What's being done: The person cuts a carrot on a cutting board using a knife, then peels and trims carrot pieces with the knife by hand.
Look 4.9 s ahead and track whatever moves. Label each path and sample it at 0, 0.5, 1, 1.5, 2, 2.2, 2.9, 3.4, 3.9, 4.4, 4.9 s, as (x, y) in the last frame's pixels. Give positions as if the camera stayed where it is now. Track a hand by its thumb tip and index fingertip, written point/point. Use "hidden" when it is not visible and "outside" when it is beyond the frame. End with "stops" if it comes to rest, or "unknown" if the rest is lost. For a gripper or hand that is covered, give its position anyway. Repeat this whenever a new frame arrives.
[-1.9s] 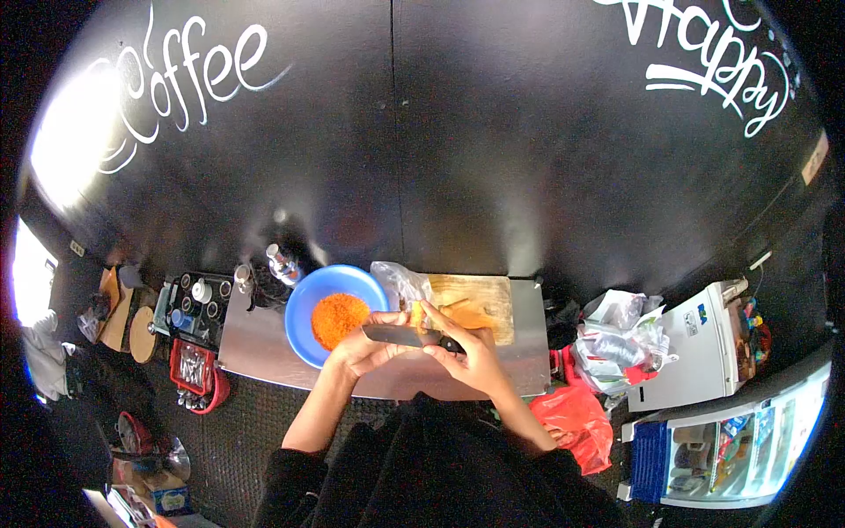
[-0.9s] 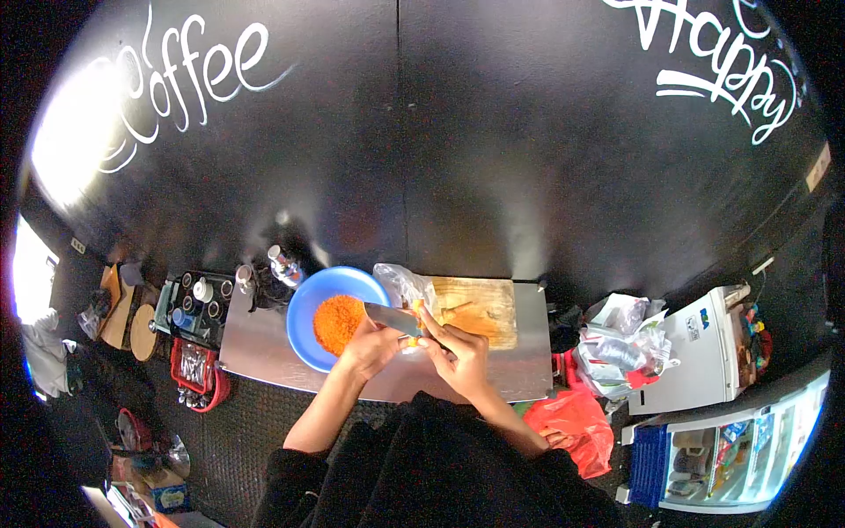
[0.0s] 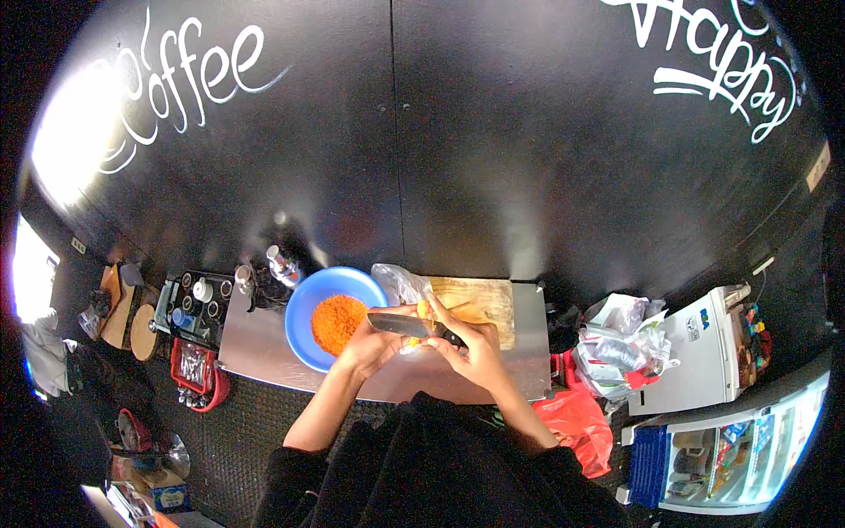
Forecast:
black-handled knife: (422, 329) (421, 321) (416, 318) (416, 303) (398, 298) (399, 297) (405, 293) (403, 315) (404, 337) (407, 334) (407, 342)
carrot piece: (420, 321) (420, 329) (415, 325) (417, 327) (390, 314) (380, 321) (386, 327) (391, 326) (401, 313) stops
left hand: (408, 326)/(418, 310) (413, 325)/(416, 312) (411, 316)/(414, 303) (411, 319)/(418, 323) (383, 304)/(397, 304) (374, 312)/(386, 310) (380, 326)/(388, 315) (382, 326)/(390, 310) (392, 322)/(401, 302) stops
right hand: (432, 341)/(433, 298) (427, 334)/(428, 301) (424, 332)/(424, 299) (426, 316)/(427, 290) (409, 306)/(404, 286) (403, 304)/(399, 296) (403, 308)/(410, 308) (416, 329)/(410, 301) (420, 352)/(412, 322) (421, 349)/(415, 325) (421, 357)/(414, 327)

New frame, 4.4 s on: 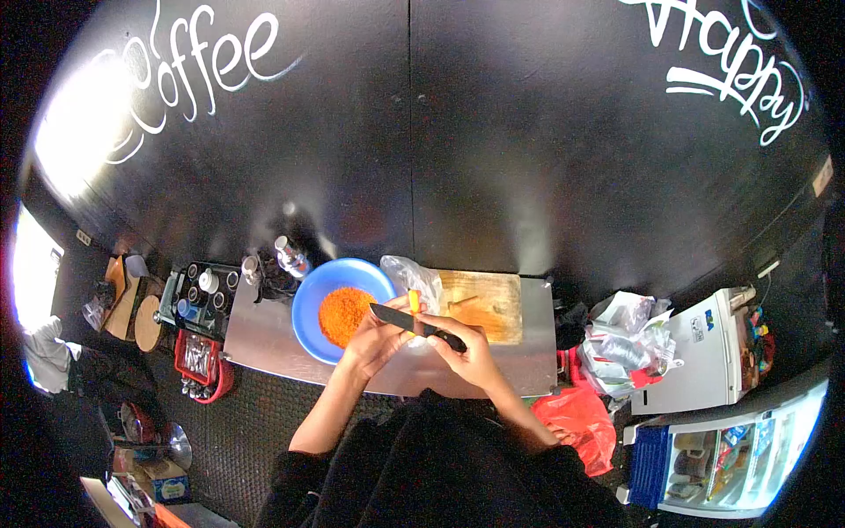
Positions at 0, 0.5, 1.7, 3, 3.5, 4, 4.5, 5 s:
black-handled knife: (419, 326) (419, 334) hidden (414, 323) (429, 307) (419, 321) (414, 312) (413, 310)
carrot piece: (413, 309) (414, 310) (410, 315) (417, 313) (425, 327) (419, 317) (416, 324) (417, 333)
left hand: (404, 318)/(413, 296) (402, 317)/(414, 295) (401, 318)/(412, 299) (404, 318)/(417, 303) (419, 318)/(427, 320) (410, 315)/(421, 303) (411, 314)/(415, 300) (409, 322)/(416, 312)
right hand: (432, 341)/(427, 317) (433, 349)/(426, 318) (427, 334)/(420, 318) (428, 339)/(428, 307) (439, 322)/(437, 299) (434, 337)/(432, 299) (427, 330)/(424, 306) (424, 330)/(422, 297)

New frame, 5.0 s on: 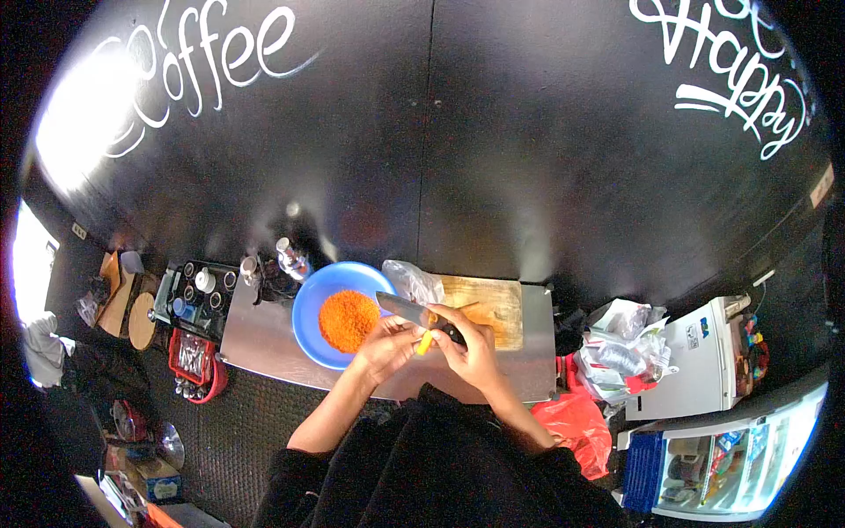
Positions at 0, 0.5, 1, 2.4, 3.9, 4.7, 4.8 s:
black-handled knife: (424, 317) (424, 320) (417, 304) (429, 304) (440, 301) (457, 287) (462, 290)
carrot piece: (425, 339) (423, 334) (414, 324) (401, 335) (422, 348) (399, 328) (405, 327)
clear plastic bag: (413, 284) (413, 284) (413, 284) (413, 284) (422, 302) stops
left hand: (418, 329)/(424, 318) (416, 326)/(423, 314) (410, 316)/(419, 314) (395, 327)/(400, 325) (407, 354)/(411, 350) (380, 332)/(386, 326) (392, 333)/(393, 325)
right hand: (433, 337)/(433, 305) (438, 336)/(436, 302) (427, 316)/(426, 300) (427, 312)/(435, 316) (434, 317)/(442, 310) (445, 305)/(452, 303) (454, 301)/(460, 295)

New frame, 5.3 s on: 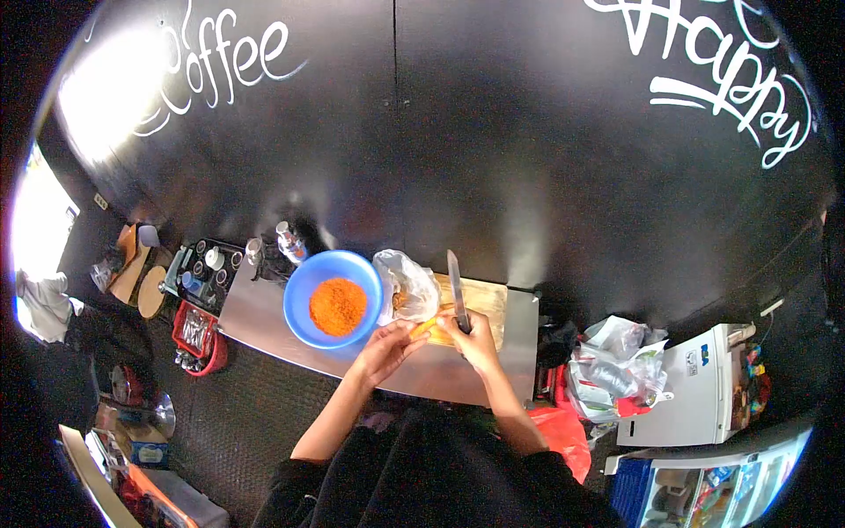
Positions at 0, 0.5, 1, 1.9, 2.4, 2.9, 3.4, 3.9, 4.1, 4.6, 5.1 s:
black-handled knife: (458, 296) (457, 317) (455, 345) (451, 340) (454, 337) (460, 335) (457, 331) (463, 326) (459, 334) (449, 338) (451, 329)
carrot piece: (424, 327) (440, 328) (441, 319) (434, 314) (440, 311) (447, 309) (446, 310) (449, 305) (446, 306) (440, 313) (436, 314)
left hand: (406, 326)/(414, 325) (434, 337)/(443, 322) (443, 332)/(441, 310) (434, 330)/(431, 310) (443, 328)/(439, 308) (445, 326)/(444, 305) (449, 326)/(444, 306) (451, 325)/(451, 304) (448, 330)/(450, 307) (444, 332)/(446, 315) (438, 333)/(441, 317)
right hand: (441, 320)/(440, 316) (468, 342)/(465, 322) (467, 364)/(470, 335) (464, 357)/(463, 332) (465, 351)/(469, 328) (468, 352)/(470, 327) (464, 345)/(469, 328) (475, 342)/(467, 333) (469, 348)/(469, 329) (460, 357)/(463, 339) (460, 343)/(456, 338)

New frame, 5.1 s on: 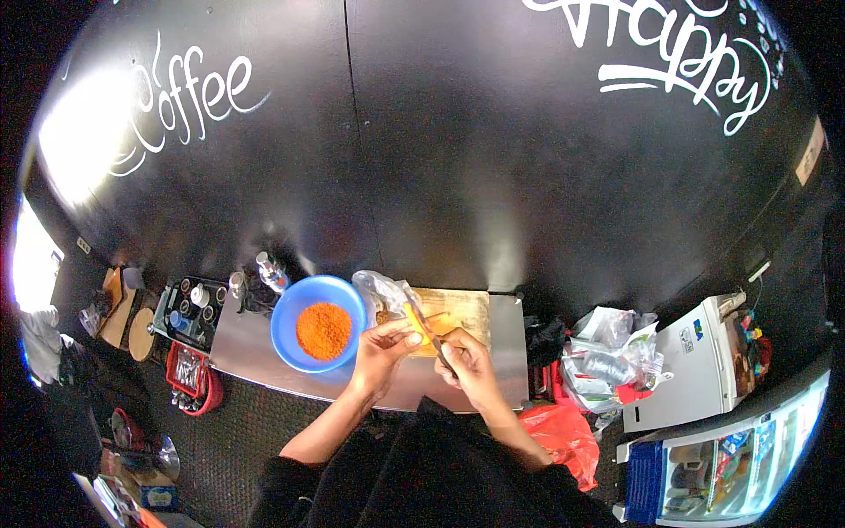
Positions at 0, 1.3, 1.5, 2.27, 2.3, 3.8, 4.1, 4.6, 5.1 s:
black-handled knife: (432, 335) (435, 329) (425, 339) (423, 335) (423, 335) (397, 314) (399, 308) (381, 311) (380, 302)
carrot piece: (416, 322) (421, 320) (415, 315) (406, 313) (405, 313) (386, 307) (384, 302) (349, 313) (340, 315)
left hand: (419, 340)/(421, 325) (419, 335)/(420, 319) (412, 342)/(414, 323) (415, 336)/(412, 313) (414, 336)/(412, 313) (397, 322)/(398, 305) (392, 315)/(393, 303) (352, 321)/(357, 315) (339, 323)/(344, 315)
right hand: (442, 347)/(438, 343) (447, 338)/(439, 342) (435, 354)/(432, 328) (434, 351)/(432, 322) (433, 351)/(431, 322) (408, 330)/(405, 311) (406, 323)/(403, 307) (383, 314)/(383, 326) (384, 309)/(391, 309)

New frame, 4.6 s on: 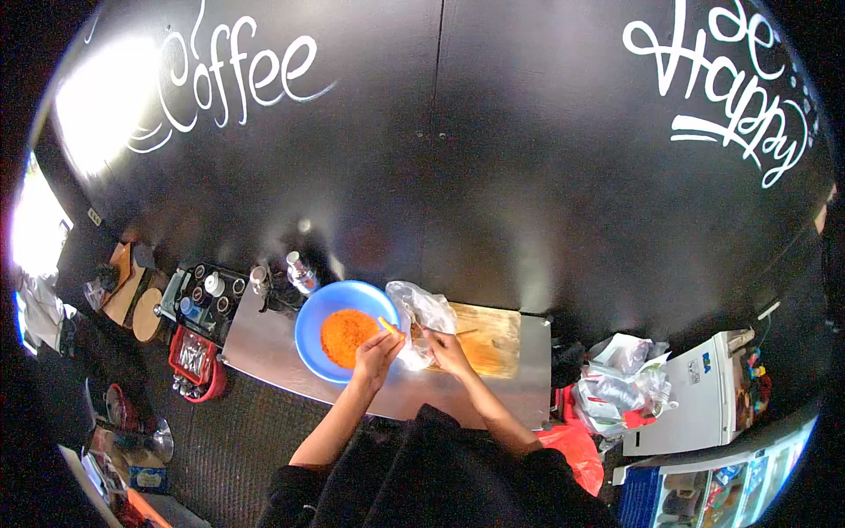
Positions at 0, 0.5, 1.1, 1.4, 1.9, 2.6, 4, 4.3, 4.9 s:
black-handled knife: (421, 327) (418, 316) (448, 325) (453, 376) (466, 376) (446, 343) (451, 345) stops
carrot piece: (389, 327) (381, 331) (415, 340) (444, 351) (462, 352) (446, 328) (444, 326) (452, 320) (452, 324)
left hand: (393, 337)/(398, 330) (381, 340)/(386, 330) (412, 353)/(418, 339) (440, 367)/(445, 355) (456, 372)/(462, 357) (435, 348)/(442, 340) (437, 351)/(443, 335) (446, 341)/(451, 333) (448, 339)/(453, 328)
right hand: (424, 331)/(421, 342) (422, 324)/(428, 324) (447, 341)/(447, 319) (466, 387)/(468, 346) (477, 392)/(477, 366) (453, 359)/(454, 339) (459, 362)/(459, 336) (464, 352)/(467, 331) (464, 360)/(466, 334)

